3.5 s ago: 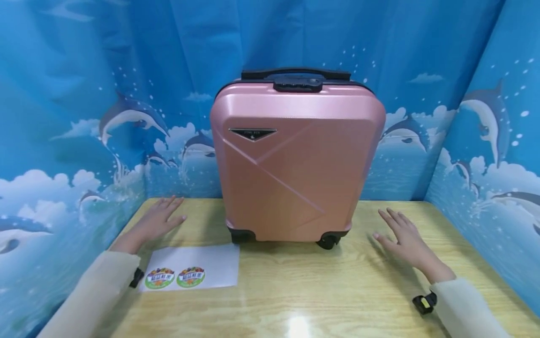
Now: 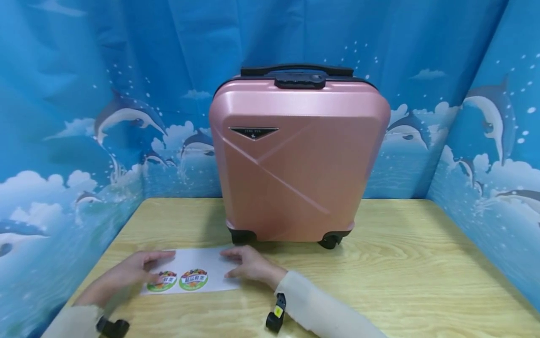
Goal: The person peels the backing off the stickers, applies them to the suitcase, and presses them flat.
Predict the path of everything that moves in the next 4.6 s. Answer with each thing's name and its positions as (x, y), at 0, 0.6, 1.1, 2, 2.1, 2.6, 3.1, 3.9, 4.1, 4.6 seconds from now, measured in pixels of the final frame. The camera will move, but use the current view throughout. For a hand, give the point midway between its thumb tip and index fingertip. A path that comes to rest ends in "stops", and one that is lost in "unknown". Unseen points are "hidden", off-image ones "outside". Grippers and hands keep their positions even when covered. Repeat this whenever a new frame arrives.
white sticker backing sheet: (194, 269) (199, 274) (221, 283) (278, 291) (285, 290) (301, 284) (307, 280) stops
round colorful fruit sticker: (162, 281) (166, 284) (188, 293) (244, 300) (251, 299) (268, 294) (275, 291) stops
round colorful fruit sticker: (193, 279) (198, 283) (221, 294) (277, 302) (284, 300) (301, 294) (308, 291) (306, 293) hidden hidden
left hand: (169, 268) (172, 274) (192, 283) (241, 288) (248, 288) (264, 285) (270, 280) (254, 268) (254, 270) (260, 282)
right hand: (222, 267) (231, 274) (256, 287) (313, 292) (320, 290) (333, 282) (336, 278) (290, 287) (284, 292) (281, 293)

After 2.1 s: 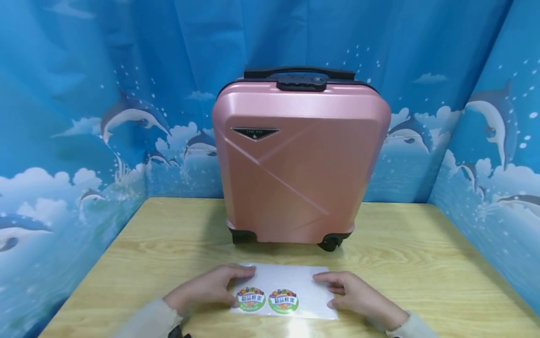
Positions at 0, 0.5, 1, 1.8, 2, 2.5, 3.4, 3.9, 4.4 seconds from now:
white sticker backing sheet: (284, 290) (300, 285) (307, 281) (304, 280) (304, 280) (305, 279) (307, 269) (305, 272) (301, 270)
round colorful fruit sticker: (251, 299) (267, 294) (274, 292) (275, 292) (275, 292) (275, 291) (284, 284) stops
round colorful fruit sticker: (284, 300) (300, 295) (307, 293) (305, 294) hidden hidden hidden hidden hidden
left hand: (248, 287) (263, 285) (270, 281) (254, 268) (254, 270) (260, 282) (270, 283) (273, 279) (275, 280)
right hand: (319, 292) (332, 284) (336, 280) (290, 288) (283, 292) (280, 293) (276, 284) stops

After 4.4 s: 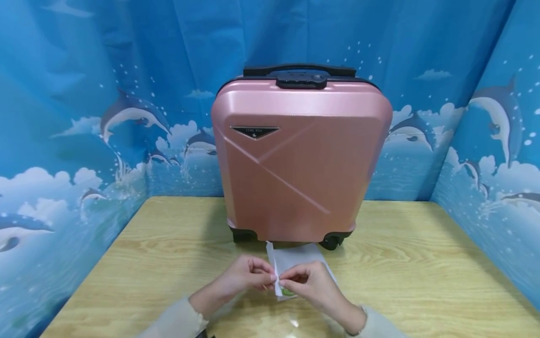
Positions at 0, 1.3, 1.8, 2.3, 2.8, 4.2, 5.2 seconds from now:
white sticker backing sheet: (302, 269) (298, 264) (295, 265) (296, 264) (293, 267) (286, 276) (286, 276)
round colorful fruit sticker: (284, 284) (285, 278) (289, 274) (297, 274) (301, 273) (295, 255) (290, 246)
round colorful fruit sticker: hidden (299, 280) (302, 282) (305, 284) hidden (289, 284) (289, 284)
left hand: (275, 280) (272, 277) (269, 276) (268, 276) (258, 277) (267, 260) (288, 246)
right hand: (278, 283) (286, 277) (293, 272) (308, 271) (314, 270) (310, 256) (293, 256)

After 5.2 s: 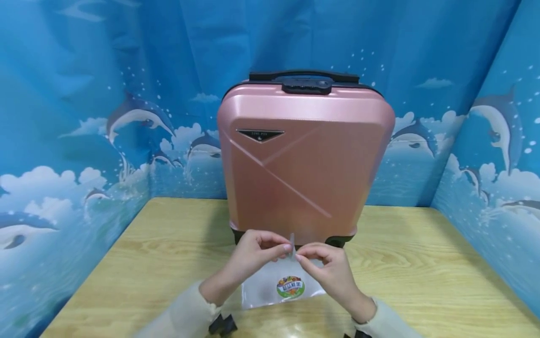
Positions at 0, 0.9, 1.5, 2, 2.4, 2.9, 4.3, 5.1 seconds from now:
round colorful fruit sticker: (293, 248) (295, 244) (295, 243) (290, 240) (283, 234) (278, 223) (259, 189) (260, 186)
left hand: (290, 248) (290, 247) (290, 247) (281, 241) (270, 232) (262, 221) (244, 190) (247, 188)
right hand: (296, 259) (292, 255) (291, 254) (296, 250) (299, 238) (293, 227) (273, 193) (272, 191)

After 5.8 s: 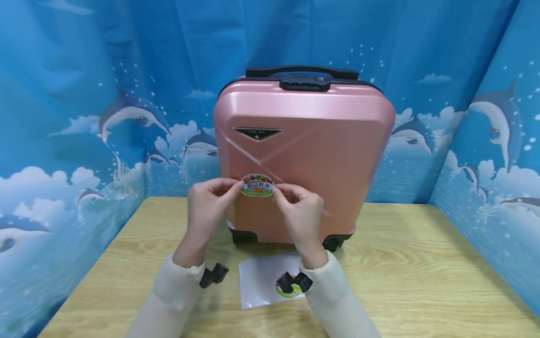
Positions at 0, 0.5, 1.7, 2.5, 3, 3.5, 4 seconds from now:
left hand: (241, 183) (241, 185) (240, 185) (239, 185) (239, 185) (255, 181) (272, 184)
right hand: (272, 188) (272, 188) (272, 189) (272, 189) (273, 188) (273, 188) (283, 199)

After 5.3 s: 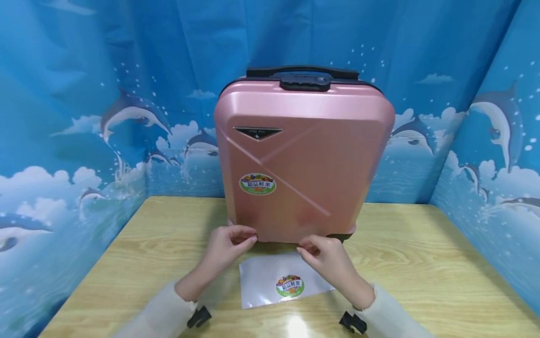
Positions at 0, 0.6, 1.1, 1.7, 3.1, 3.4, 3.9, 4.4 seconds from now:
left hand: (255, 238) (243, 259) (238, 269) (239, 275) (260, 275) (265, 273) (271, 286) (270, 281)
right hand: (299, 248) (306, 264) (300, 276) (297, 283) (288, 285) stops

